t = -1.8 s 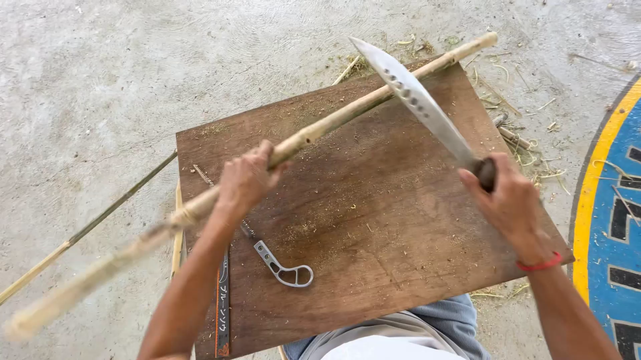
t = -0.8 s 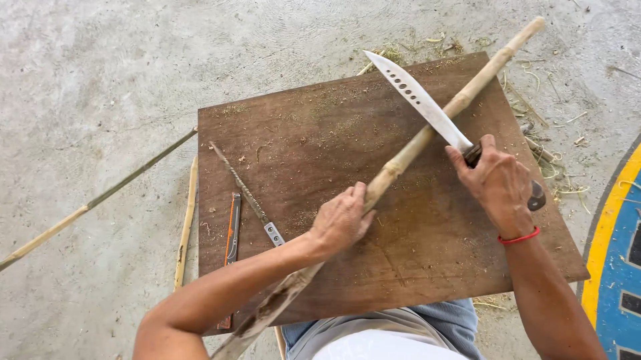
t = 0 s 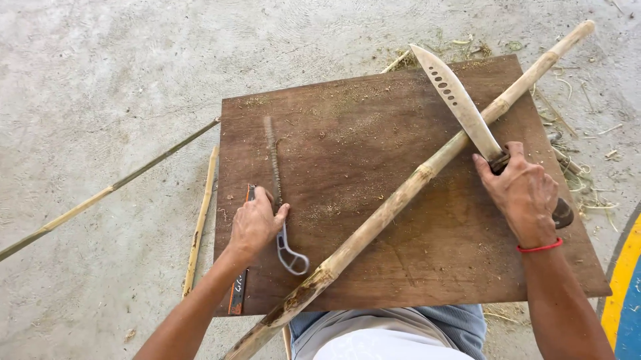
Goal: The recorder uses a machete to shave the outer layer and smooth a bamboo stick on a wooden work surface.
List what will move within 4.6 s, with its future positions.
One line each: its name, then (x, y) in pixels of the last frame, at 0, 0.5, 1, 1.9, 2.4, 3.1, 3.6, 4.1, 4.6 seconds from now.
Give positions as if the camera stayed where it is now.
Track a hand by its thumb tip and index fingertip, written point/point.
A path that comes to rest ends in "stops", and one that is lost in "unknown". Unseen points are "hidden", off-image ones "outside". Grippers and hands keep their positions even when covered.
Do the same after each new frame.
thick bamboo stick: (413, 186) (413, 186) (413, 186) (355, 166) (356, 168) (359, 170) (365, 169) (367, 168) (361, 164)
machete with perforated blade: (481, 133) (480, 134) (482, 133) (518, 148) (570, 141) (464, 169) (526, 154) (592, 137) (621, 128)
small gray-handled saw: (277, 198) (267, 139) (265, 148) stops
left hand: (287, 206)/(265, 205) (253, 149)/(249, 143) (394, 234)/(379, 188) (345, 183)/(348, 155) (344, 187)/(348, 160) (344, 188)/(340, 165) (347, 189)/(346, 164) (346, 189)/(344, 165) (348, 182)/(335, 163)
right hand: (476, 161)/(508, 152) (476, 162)/(504, 158) (475, 156)/(502, 156) (519, 176)/(539, 180) (577, 178)/(591, 193) (486, 194)/(508, 193) (536, 183)/(560, 193) (596, 169)/(612, 185) (614, 147)/(632, 171)

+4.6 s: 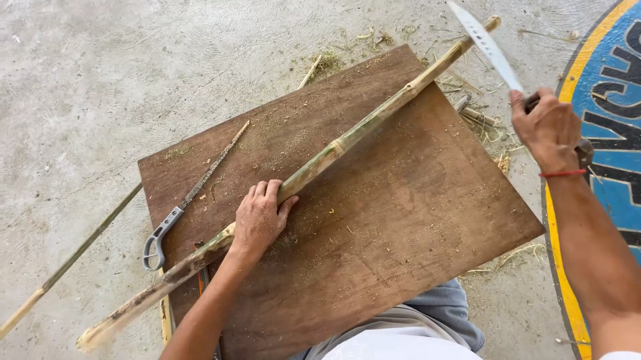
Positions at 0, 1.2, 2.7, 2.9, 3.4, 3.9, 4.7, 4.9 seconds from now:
thick bamboo stick: (306, 175) (309, 182) (309, 187) (307, 188) (306, 190) (306, 189) (297, 197) (297, 197)
machete with perforated blade: (511, 77) (477, 78) (435, 110) (432, 113) (433, 122) (427, 123) (485, 98) (448, 123)
left hand: (296, 199)/(277, 184) (300, 206)/(286, 189) (296, 215)/(283, 200) (294, 218)/(281, 201) (297, 213)/(282, 204) (293, 214)/(280, 205) (275, 233)/(265, 211) (274, 232)/(264, 209)
right hand: (511, 95)/(531, 110) (484, 93)/(499, 103) (447, 128)/(469, 141) (449, 134)/(468, 142) (448, 143)/(463, 144) (446, 142)/(462, 142) (496, 119)/(511, 135) (465, 142)/(485, 147)

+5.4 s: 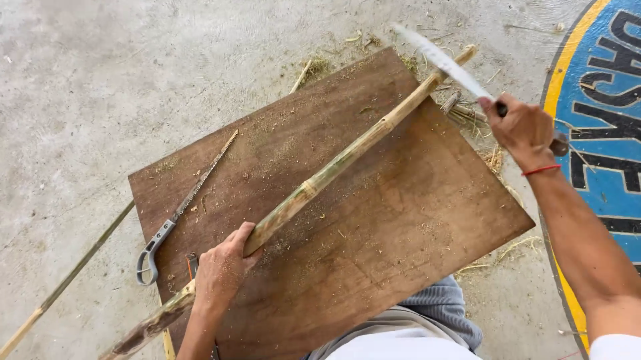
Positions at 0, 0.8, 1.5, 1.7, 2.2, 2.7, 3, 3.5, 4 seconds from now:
thick bamboo stick: (284, 210) (282, 225) (270, 230) (267, 241) (257, 245) (255, 245) (255, 247) (251, 247) (247, 251)
machete with perforated blade: (473, 86) (456, 101) (469, 95) (454, 114) (450, 93) (429, 109) (426, 112) (430, 103) (433, 108)
left hand: (261, 251)/(250, 230) (250, 265)/(236, 245) (242, 270)/(227, 248) (242, 277)/(225, 256) (238, 288)/(221, 264) (236, 286)/(218, 262) (234, 287)/(217, 264) (228, 289)/(210, 274) (218, 292)/(202, 267)
right hand: (479, 105)/(494, 118) (466, 119)/(485, 129) (479, 110)/(493, 123) (464, 128)/(482, 132) (459, 106)/(475, 113) (444, 123)/(459, 124) (442, 128)/(453, 127) (441, 120)/(459, 124) (449, 127)/(458, 125)

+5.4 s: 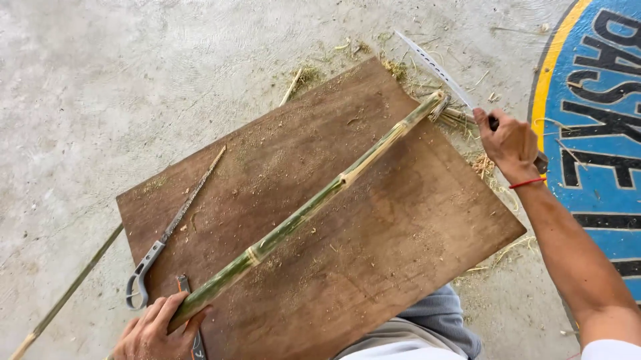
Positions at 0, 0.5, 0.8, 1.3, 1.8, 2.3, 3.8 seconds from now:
machete with perforated blade: (464, 97) (432, 113) (432, 104) (437, 96) (447, 102) (427, 117) (425, 113)
left hand: (202, 317)/(184, 301) (202, 314)/(183, 299) (206, 304)/(187, 289) (207, 310)/(187, 292) (206, 309)/(188, 291) (202, 308)/(187, 290) (211, 300)/(194, 286)
right hand: (471, 115)/(487, 131) (453, 124)/(467, 132) (444, 118)/(461, 125) (444, 121)/(457, 126) (465, 122)/(477, 135) (450, 129)/(463, 134) (447, 120)/(465, 130)

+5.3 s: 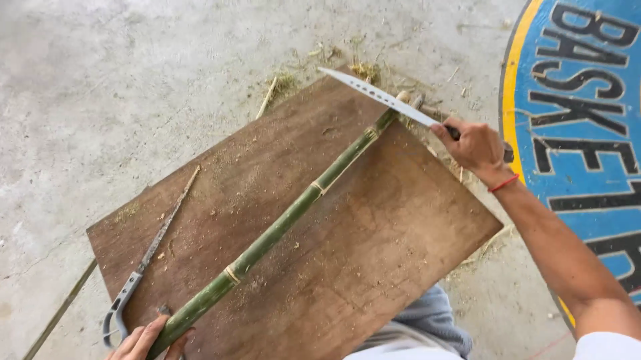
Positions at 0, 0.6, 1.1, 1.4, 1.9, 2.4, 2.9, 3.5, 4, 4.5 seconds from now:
thick bamboo stick: (212, 293) (210, 295) (208, 304) (210, 296) (204, 297) (206, 296) (211, 275) (236, 275) stops
machete with perforated blade: (413, 113) (407, 129) (408, 126) (397, 143) (407, 132) (414, 134) (440, 109) (405, 133) (373, 176) (408, 124)
left hand: (184, 330)/(162, 316) (183, 339)/(163, 318) (179, 340)/(159, 323) (187, 341)/(162, 325) (176, 343)/(154, 322) (169, 343)/(147, 325) (171, 329)/(153, 322) (231, 312)/(197, 327) (230, 314)/(200, 323) (225, 316)/(199, 324)
right hand: (429, 134)/(444, 137) (423, 146)/(444, 148) (421, 149)/(435, 147) (414, 156)/(430, 150) (422, 154)/(433, 148) (431, 141)/(449, 145) (452, 131)/(470, 145) (421, 153)/(436, 156) (400, 183)/(415, 178) (420, 141)/(437, 142)

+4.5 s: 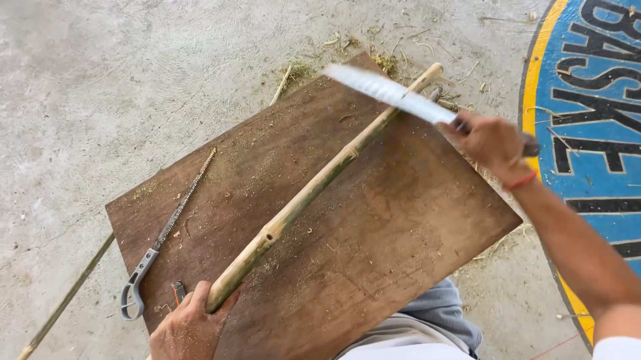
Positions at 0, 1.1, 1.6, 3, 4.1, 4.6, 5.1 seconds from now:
thick bamboo stick: (250, 255) (252, 258) (244, 245) (270, 262) (275, 269) (275, 262) (269, 259)
machete with perforated blade: (428, 110) (394, 144) (444, 99) (398, 151) (413, 120) (412, 140) (439, 102)
left hand: (238, 294)/(212, 300) (241, 293)/(221, 306) (222, 294)/(205, 272) (255, 304)/(246, 260) (263, 312)/(254, 270) (253, 311)/(250, 262) (248, 312)/(248, 263)
right hand: (440, 128)/(457, 129) (420, 158)/(436, 154) (450, 118)/(470, 127) (420, 168)/(437, 164) (434, 141)/(449, 141) (431, 154)/(451, 152) (450, 118)/(470, 123)

